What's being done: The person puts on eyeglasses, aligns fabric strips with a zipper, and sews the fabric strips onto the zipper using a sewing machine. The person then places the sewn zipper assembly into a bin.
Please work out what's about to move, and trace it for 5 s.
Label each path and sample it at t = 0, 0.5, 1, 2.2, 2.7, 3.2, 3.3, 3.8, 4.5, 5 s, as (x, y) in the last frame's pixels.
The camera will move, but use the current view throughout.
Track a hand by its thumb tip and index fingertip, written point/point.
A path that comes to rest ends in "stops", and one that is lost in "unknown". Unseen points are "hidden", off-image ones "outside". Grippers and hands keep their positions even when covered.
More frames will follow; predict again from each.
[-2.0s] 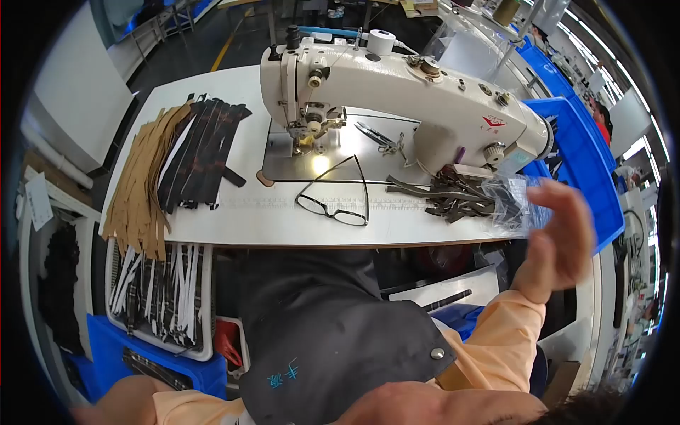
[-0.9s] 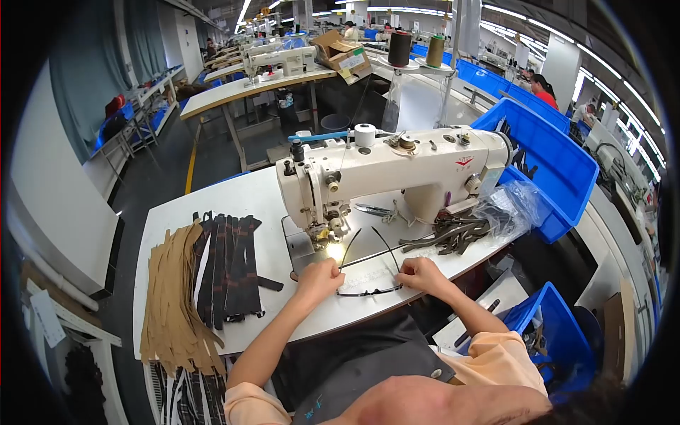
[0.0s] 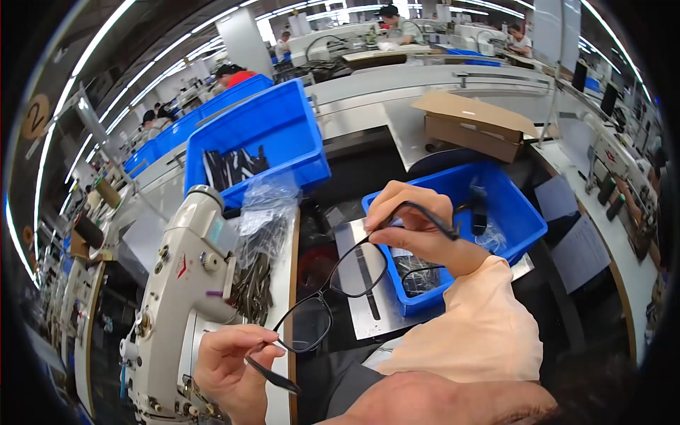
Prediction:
black-framed eyeglasses: (324, 292) (354, 303) (253, 418) hidden hidden hidden hidden hidden hidden hidden
left hand: (268, 345)/(246, 332) (271, 378)/(246, 354) outside unknown
right hand: (368, 241)/(369, 225) (408, 261)/(413, 244) (292, 368)/(279, 357) outside (207, 415)/(211, 411) (209, 412)/(210, 410) (211, 412)/(212, 410) (223, 394)/(230, 396) (206, 399)/(208, 398) outside

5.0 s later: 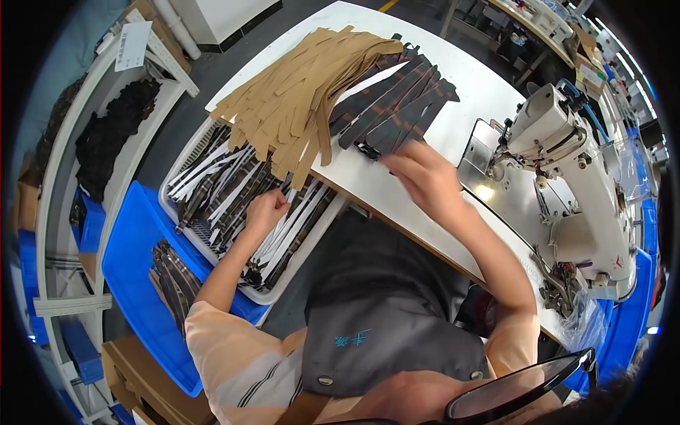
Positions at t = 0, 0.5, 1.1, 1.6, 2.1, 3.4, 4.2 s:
plaid fabric strip with white backing: hidden (220, 218) (228, 175) (238, 165) (400, 172) hidden (457, 189)
tan fabric strip: hidden hidden hidden (315, 134) (455, 211) (494, 194) (459, 202)
dark olive zipper: hidden hidden hidden hidden hidden (545, 281) (504, 242)
left hand: (289, 206)/(281, 204) (215, 216)/(217, 210) (222, 159)/(227, 159) (231, 149)/(237, 148) (396, 154)/(396, 156) (511, 254)/(531, 240) (481, 235)/(485, 231)
right hand: (397, 170)/(389, 162) (302, 109)/(295, 109) (330, 132)/(310, 125) (313, 80)/(310, 90) (451, 262)/(466, 259) (528, 283)/(534, 270) (470, 264)/(480, 239)

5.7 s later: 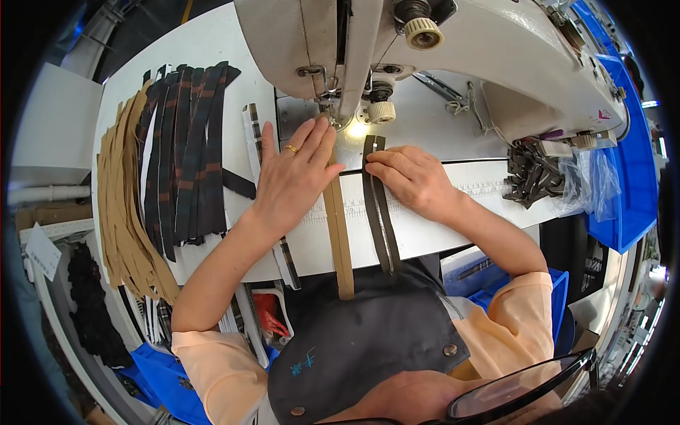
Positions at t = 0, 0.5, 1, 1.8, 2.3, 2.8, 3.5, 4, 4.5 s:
plaid fabric strip with white backing: (272, 221) (272, 221) (272, 221) (272, 221) (300, 276) (265, 222) (311, 237) (297, 234) (312, 208)
dark olive zipper: (378, 207) (358, 196) (348, 193) stops
left hand: (335, 169)/(330, 132) (323, 157)/(325, 131) (315, 151)/(320, 125) (299, 142)/(302, 122) (279, 289)/(301, 252) (288, 232)/(300, 249) (298, 287)/(292, 220) (294, 199)/(298, 173) (294, 156)/(314, 132)
right hand: (384, 180)/(375, 165) (360, 160)/(358, 150) (350, 150)/(344, 142) (340, 162)/(333, 135) stops

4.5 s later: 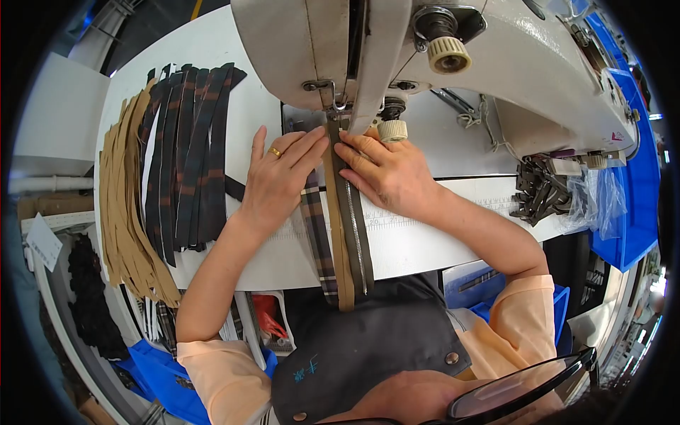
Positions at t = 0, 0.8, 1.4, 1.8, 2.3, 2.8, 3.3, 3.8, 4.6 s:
plaid fabric strip with white backing: (316, 223) (332, 217) stops
tan fabric strip: (335, 218) (341, 237) (341, 236) (340, 235) (336, 237) (332, 239) (341, 238) (347, 237) (346, 234)
left hand: (299, 165)/(321, 142) (321, 161)/(332, 139) (329, 162)/(336, 137) (323, 159)/(334, 137) (325, 160)/(334, 134) (325, 159)/(338, 131) (332, 158)/(339, 133) stops
right hand: (348, 172)/(341, 147) (351, 170)/(352, 154) (351, 167)/(353, 145) (351, 164)/(356, 147) (349, 164)/(355, 143) (350, 165)/(355, 144) (358, 132)/(358, 114) (359, 129)/(359, 116) (368, 153)/(360, 135)

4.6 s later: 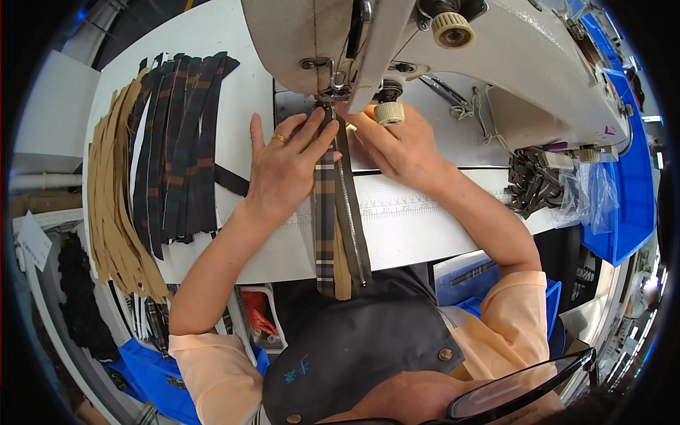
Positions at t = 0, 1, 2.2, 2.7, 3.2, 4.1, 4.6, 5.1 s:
plaid fabric strip with white backing: (325, 202) (329, 200) (324, 213) (324, 219) (332, 207) (336, 202) (336, 202) (337, 197)
tan fabric strip: (338, 225) (343, 229) (338, 256) (337, 256) (324, 209) (322, 180) hidden hidden
left hand: (328, 151)/(330, 127) (334, 161)/(335, 132) (327, 280)/(337, 268) (311, 284)/(322, 273) (325, 276)/(336, 268) (323, 275)/(342, 269) (325, 164)/(319, 131) (324, 160)/(320, 127)
right hand: (361, 142)/(353, 123) (358, 134)/(344, 109) (360, 294)/(355, 289) (360, 295)/(354, 288) (360, 296)/(354, 287) (367, 286)/(355, 268) (364, 286)/(354, 270) (365, 278)/(353, 263)

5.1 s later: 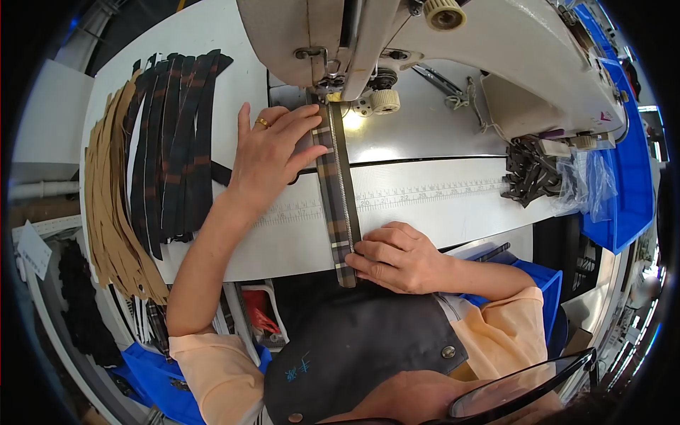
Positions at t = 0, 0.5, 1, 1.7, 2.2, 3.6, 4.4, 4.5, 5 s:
plaid fabric strip with white backing: (335, 189) (331, 178) (327, 168) (322, 136) (323, 121) (317, 101) hidden hidden hidden
dark olive zipper: (346, 183) (342, 175) (340, 164) (335, 133) (334, 119) (329, 103) hidden hidden hidden
left hand: (321, 152)/(315, 120) (316, 156)/(314, 128) (316, 156)/(314, 133) (316, 152)/(315, 133) (315, 149)/(318, 126) (312, 144)/(318, 119) (310, 130)/(314, 110) (309, 127)/(312, 108) (306, 121)/(310, 106)
right hand: (365, 270)/(353, 256) (361, 266)/(351, 248) (360, 251)/(345, 231) (349, 200)/(337, 182) (344, 165)/(332, 144) (351, 131)/(338, 120) (347, 124)/(347, 117) (347, 122)/(349, 117) (358, 126)/(353, 117)

